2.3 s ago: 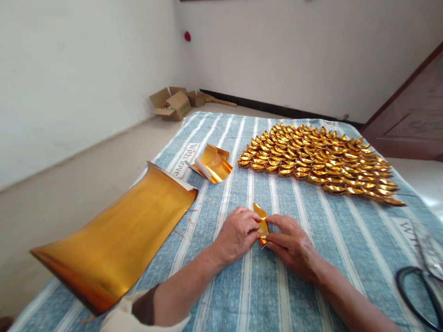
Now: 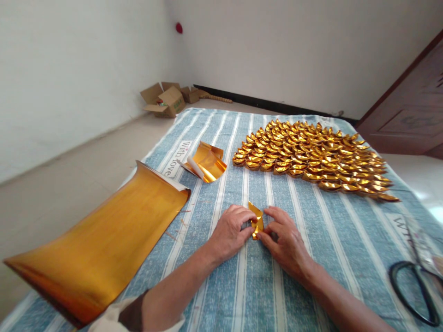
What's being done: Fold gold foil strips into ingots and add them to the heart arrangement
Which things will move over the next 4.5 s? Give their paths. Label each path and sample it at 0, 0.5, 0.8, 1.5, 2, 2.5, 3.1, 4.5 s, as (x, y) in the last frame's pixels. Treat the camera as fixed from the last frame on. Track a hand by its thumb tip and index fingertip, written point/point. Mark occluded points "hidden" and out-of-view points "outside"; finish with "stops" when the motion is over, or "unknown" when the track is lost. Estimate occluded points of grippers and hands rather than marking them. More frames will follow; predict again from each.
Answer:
left hand: (253, 229)/(259, 223) (254, 229)/(259, 224) (254, 229)/(259, 223) (254, 228)/(258, 223) (255, 224)/(257, 223) (256, 224)/(256, 222) (249, 218)/(249, 202) (261, 220)/(256, 223)
right hand: (260, 232)/(263, 238) (262, 232)/(252, 228) (260, 234)/(253, 231) (256, 233)/(254, 229) (257, 231)/(252, 231) (262, 231)/(254, 231) (255, 233)/(256, 232) (264, 228)/(263, 233)

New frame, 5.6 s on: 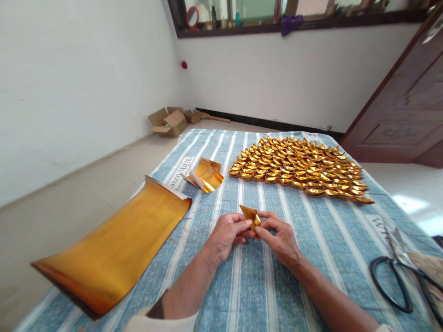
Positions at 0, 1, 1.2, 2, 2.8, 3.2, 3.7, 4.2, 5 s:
left hand: (254, 222)/(251, 225) (253, 223)/(252, 225) (254, 223)/(251, 226) (256, 226)/(253, 228) (252, 221)/(248, 224) (248, 216)/(244, 219) (250, 217)/(247, 220) stops
right hand: (257, 228)/(258, 235) (256, 227)/(259, 235) (254, 229)/(256, 237) (253, 230)/(260, 238) (256, 229)/(253, 229) (254, 232)/(258, 211) (254, 231)/(258, 211) (255, 228)/(257, 219) (259, 226)/(260, 231)

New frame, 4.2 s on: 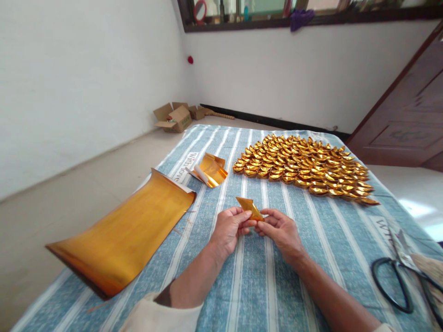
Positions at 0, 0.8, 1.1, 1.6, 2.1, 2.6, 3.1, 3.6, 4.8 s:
small folded gold foil ingot: (251, 210) (252, 211) (253, 209) (260, 220) (258, 226) (257, 226) (256, 221) (255, 220) (257, 216)
left hand: (251, 213)/(250, 213) (253, 213)/(251, 214) (253, 211)/(253, 211) (255, 218)/(261, 218) (255, 224)/(259, 226) (255, 225)/(260, 220) (254, 229)/(258, 217) (252, 229)/(258, 214) (252, 216)/(257, 213)
right hand: (257, 223)/(260, 214) (262, 220)/(262, 226) (262, 221)/(261, 219) (268, 222)/(262, 219) (263, 230)/(260, 234) (262, 231)/(256, 232) (260, 230)/(255, 229) (259, 226)/(259, 229) (258, 223)/(259, 227)

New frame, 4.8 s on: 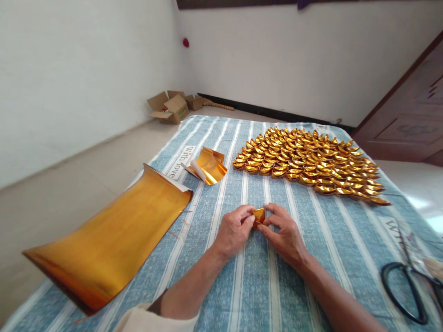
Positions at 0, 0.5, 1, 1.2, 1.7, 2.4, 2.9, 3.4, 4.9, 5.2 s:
left hand: (254, 217)/(259, 213) (258, 221)/(257, 212) (260, 221)/(259, 212) (260, 221)/(259, 213) (262, 221)/(258, 212) (262, 222)/(258, 212) (264, 223)/(260, 214) (260, 218)/(260, 216) (258, 217)/(256, 218) (257, 216)/(253, 216)

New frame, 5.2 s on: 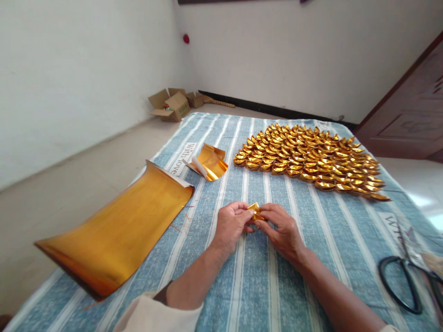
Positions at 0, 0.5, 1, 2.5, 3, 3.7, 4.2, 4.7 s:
right hand: (259, 219)/(254, 219) (260, 218)/(252, 216) (261, 218)/(257, 214) (260, 217)/(257, 210) stops

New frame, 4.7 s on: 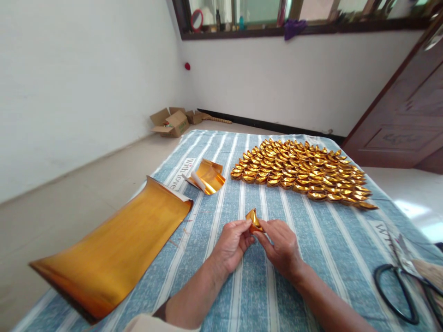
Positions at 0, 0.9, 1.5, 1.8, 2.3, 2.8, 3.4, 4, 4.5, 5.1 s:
small folded gold foil ingot: (254, 220) (253, 221) (252, 221) (254, 220) (252, 213) (252, 210) (253, 211) (254, 210) (255, 211) (254, 215)
left hand: (254, 220)/(256, 222) (253, 220)/(257, 222) (252, 221)/(260, 220) (252, 221)/(260, 219) (249, 216)/(258, 212) (249, 215)/(258, 208) (251, 214)/(259, 206) (251, 214)/(259, 204) (251, 215)/(259, 207) (249, 215)/(254, 211)
right hand: (257, 232)/(255, 222) (257, 232)/(255, 223) (256, 233)/(254, 225) (256, 232)/(255, 224) (253, 222)/(254, 228) (252, 221)/(254, 225) (252, 221)/(255, 222) (253, 220)/(254, 222) (254, 220)/(255, 224) (255, 224)/(252, 223)

